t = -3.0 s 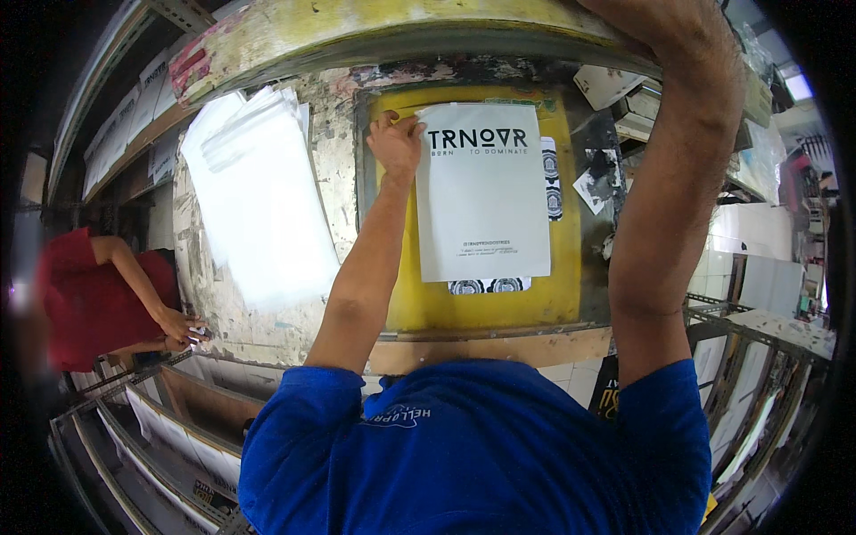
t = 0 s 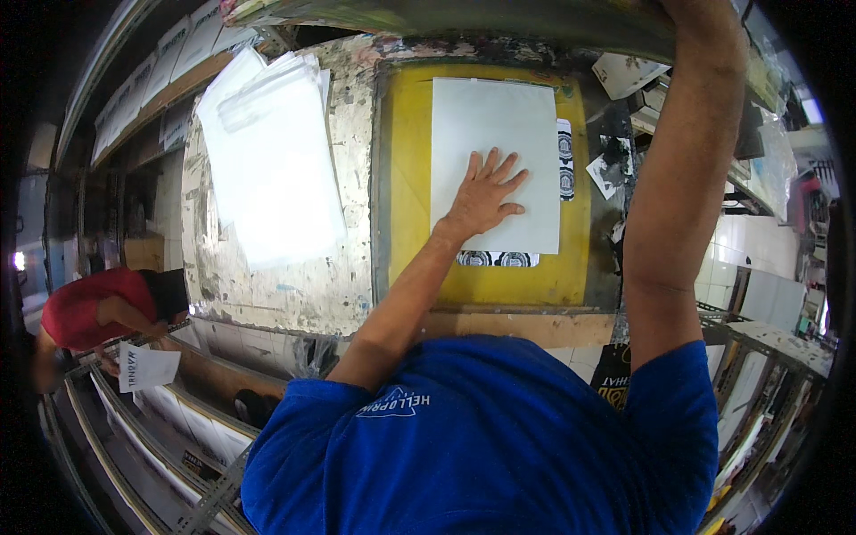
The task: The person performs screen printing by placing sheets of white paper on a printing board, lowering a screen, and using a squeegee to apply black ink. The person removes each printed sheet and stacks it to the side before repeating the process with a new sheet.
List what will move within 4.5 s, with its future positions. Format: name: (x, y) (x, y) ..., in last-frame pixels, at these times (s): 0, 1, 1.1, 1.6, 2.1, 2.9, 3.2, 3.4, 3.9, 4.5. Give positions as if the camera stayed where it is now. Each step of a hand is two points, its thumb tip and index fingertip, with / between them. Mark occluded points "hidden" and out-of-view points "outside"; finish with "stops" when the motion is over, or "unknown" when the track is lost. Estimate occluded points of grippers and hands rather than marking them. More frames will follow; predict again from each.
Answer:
ink-stained screen printing frame: (508, 19) (488, 149) (485, 151) (483, 158) (489, 152) (496, 6) outside outside outside outside
red ink-stained squeegee: hidden (502, 204) (502, 171) (491, 55) (498, 60) outside hidden hidden hidden hidden
white paper sheet: (495, 166) hidden hidden hidden hidden (498, 148) (501, 158) (501, 156) (349, 175) (214, 266)
left hand: (522, 212)/(525, 169) (422, 280)/(393, 244) (423, 282)/(393, 245) (427, 287)/(392, 250) (426, 287)/(389, 250) (401, 71)/(387, 61) (439, 90)/(431, 77) (433, 86)/(429, 84) (250, 198)/(251, 198) (331, 218)/(316, 203)
right hand: outside (503, 218)/(483, 177) (504, 183)/(484, 140) (492, 59)/(475, 30) (507, 68)/(497, 31) outside outside outside outside outside

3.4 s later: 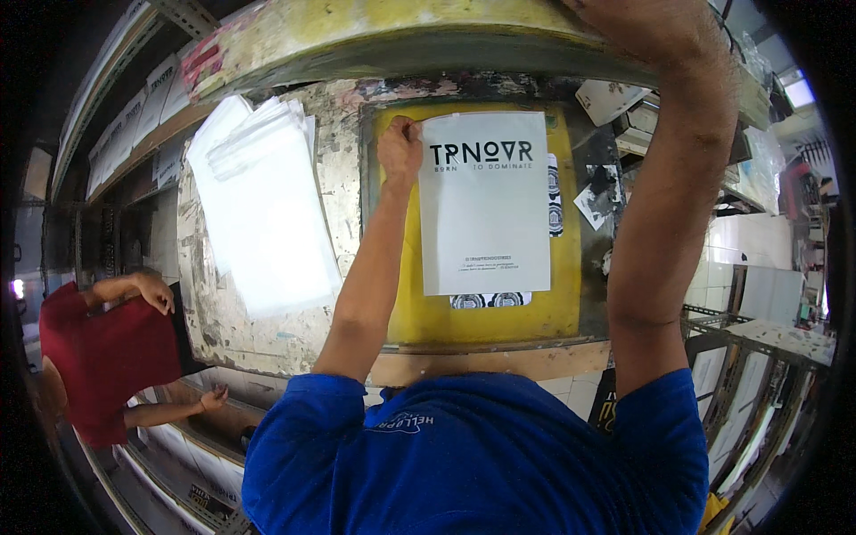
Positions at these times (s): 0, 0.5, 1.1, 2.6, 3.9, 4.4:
ink-stained screen printing frame: (461, 43) (446, 52) (438, 49) (473, 76) (475, 194) (468, 199)
red ink-stained squeegee: hidden hidden hidden hidden (479, 166) (463, 93)
white paper sheet: (486, 203) (338, 225) (214, 317) (214, 317) hidden hidden
left hand: (415, 127)/(411, 126) (244, 249)/(245, 248) (324, 267)/(308, 253) (519, 265)/(524, 229) (416, 327)/(387, 295) (420, 328)/(384, 296)
right hand: outside outside outside outside (483, 176)/(460, 136) (464, 95)/(442, 74)

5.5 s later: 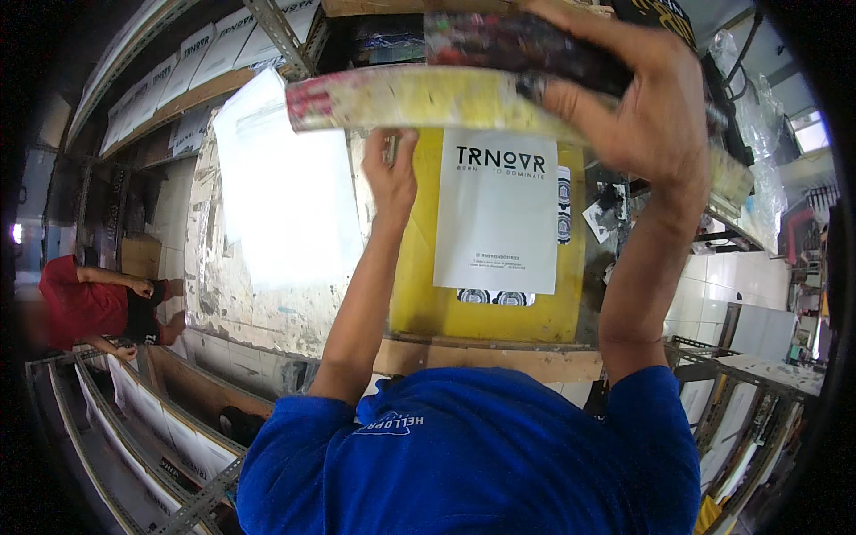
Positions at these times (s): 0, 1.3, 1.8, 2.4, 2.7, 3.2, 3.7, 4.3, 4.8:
ink-stained screen printing frame: (488, 96) (457, 49) (488, 51) (465, 63) (477, 60) (514, 65) (509, 72) (475, 176) (485, 193)
red ink-stained squeegee: (548, 51) outside outside outside outside hidden hidden (500, 185) (493, 277)
white paper sheet: (496, 211) (265, 245) (185, 375) (185, 375) (185, 375) (185, 375) (185, 375) hidden hidden
white paper sheet: hidden hidden hidden (288, 218) (347, 225) (474, 189) (492, 207) (475, 279) (475, 279)
left hand: (415, 140)/(399, 123) (202, 284)/(202, 286) (364, 259)/(354, 253) (305, 235)/(304, 239) (386, 255)/(373, 237) (480, 240)/(481, 208) (492, 261)/(496, 227) (423, 274)/(348, 207) (419, 315)/(391, 278)
right hand: (555, 95)/(540, 17) (489, 15)/outside (571, 18)/outside (505, 20)/outside (556, 3)/outside (515, 12)/outside (516, 2)/outside (538, 212)/(513, 153) (491, 285)/(472, 247)

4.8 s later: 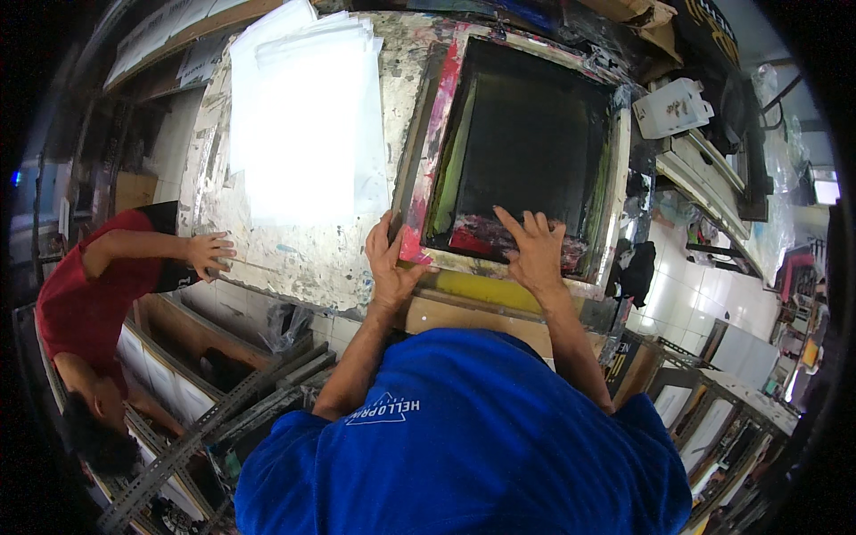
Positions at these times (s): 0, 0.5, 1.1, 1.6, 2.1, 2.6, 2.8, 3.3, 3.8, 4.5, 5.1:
ink-stained screen printing frame: (522, 158) (514, 160) (519, 160) (553, 149) (618, 40) outside outside outside (591, 5) (621, 33) (624, 43)
red ink-stained squeegee: (515, 243) (539, 103) (539, 56) (562, 213) outside outside outside outside outside hidden hidden
white paper sheet: (529, 237) (529, 237) (529, 237) (529, 237) (529, 237) (536, 151) (497, 111) (286, 180) (162, 351) stops
white paper sheet: hidden hidden hidden hidden hidden hidden hidden hidden (348, 138) (523, 168) (528, 173)
left hand: (430, 269)/(408, 225) (435, 276)/(407, 233) (434, 277)/(408, 234) (429, 230)/(390, 194) (457, 78)/(440, 59) (478, 79)/(471, 77) (408, 75)/(405, 78) (204, 199)/(202, 202) (412, 210)/(409, 186) (543, 255)/(559, 242) (549, 260)/(568, 240)
right hand: (511, 251)/(501, 209) (538, 111)/(529, 71) (546, 64)/(539, 33) (561, 217)/(548, 163) (670, 15)/outside outside (688, 3)/outside outside outside outside outside

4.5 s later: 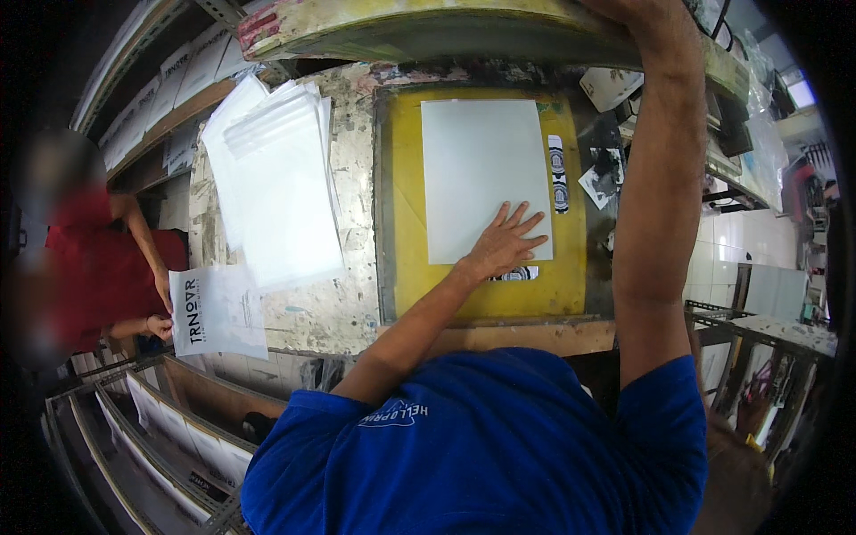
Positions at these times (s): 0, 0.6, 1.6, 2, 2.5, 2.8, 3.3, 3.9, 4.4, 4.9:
ink-stained screen printing frame: (488, 29) (490, 39) (487, 106) (479, 176) (480, 170) (478, 175) (478, 171) (482, 164) (473, 31) (457, 2)
red ink-stained squeegee: hidden hidden (512, 50) (500, 250) (495, 161) (484, 94) (475, 66) (508, 221) outside outside
left hand: (531, 257)/(545, 239) (537, 260)/(552, 235) (450, 239)/(383, 179) (428, 294)/(396, 265) (427, 299)/(396, 270) (426, 303)/(396, 275) (427, 303)/(395, 274) (389, 260)/(361, 243) (416, 106)/(403, 95) (410, 115)/(408, 117)
right hand: outside outside (533, 76)/(505, 17) (496, 256)/(482, 221) (498, 172)/(479, 134) (485, 102)/(467, 68) (486, 72)/(471, 45) (520, 227)/(486, 175) outside outside

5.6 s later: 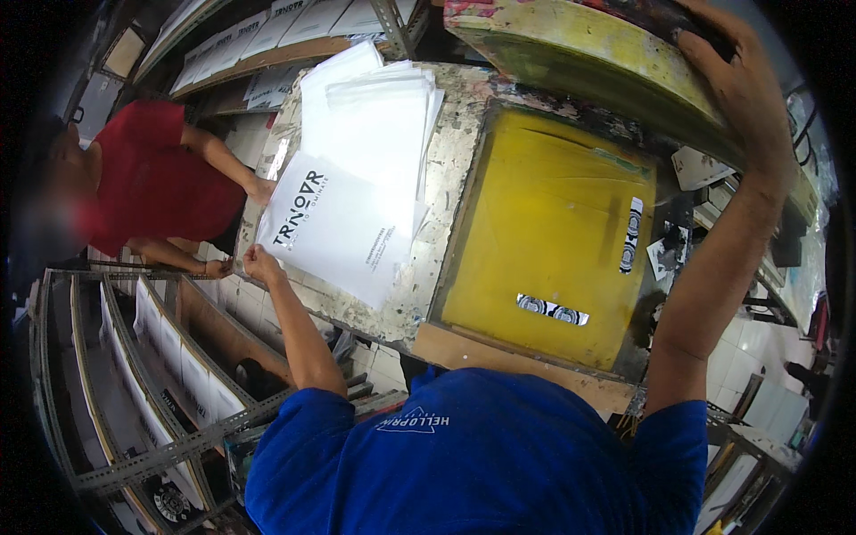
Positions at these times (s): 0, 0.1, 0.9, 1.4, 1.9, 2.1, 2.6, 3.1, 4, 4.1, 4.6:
ink-stained screen printing frame: (602, 64) (595, 61) (606, 69) (640, 80) (637, 86) (628, 95) (575, 208) (567, 208) (563, 210) (563, 209) (579, 205)
red ink-stained squeegee: (662, 20) (654, 14) (672, 26) hidden hidden hidden (583, 274) (569, 260) (589, 117) (589, 115) (585, 253)
white paper sheet: (337, 227) (242, 284) (242, 284) (242, 284) (242, 284) (242, 284) (242, 284) hidden hidden hidden hidden
white paper sheet: hidden hidden (419, 205) (548, 200) (571, 226) (573, 225) hidden hidden hidden hidden hidden
left hand: (256, 242)/(253, 246) (256, 242)/(247, 246) (444, 247)/(436, 225) (558, 250)/(566, 218) (578, 280)/(587, 249) (580, 273)/(589, 236) (485, 297)/(452, 242) (475, 309)/(461, 272) (477, 312)/(460, 277) (478, 314)/(459, 277) (478, 298)/(452, 265)
right hand: (675, 36)/outside (683, 36)/outside (679, 39)/outside (672, 17)/outside (675, 14)/outside (674, 31)/(661, 7) (583, 281)/(583, 241) (563, 272)/(558, 230) (588, 116)/(580, 90) (593, 119)/(588, 90) (592, 262)/(587, 210)

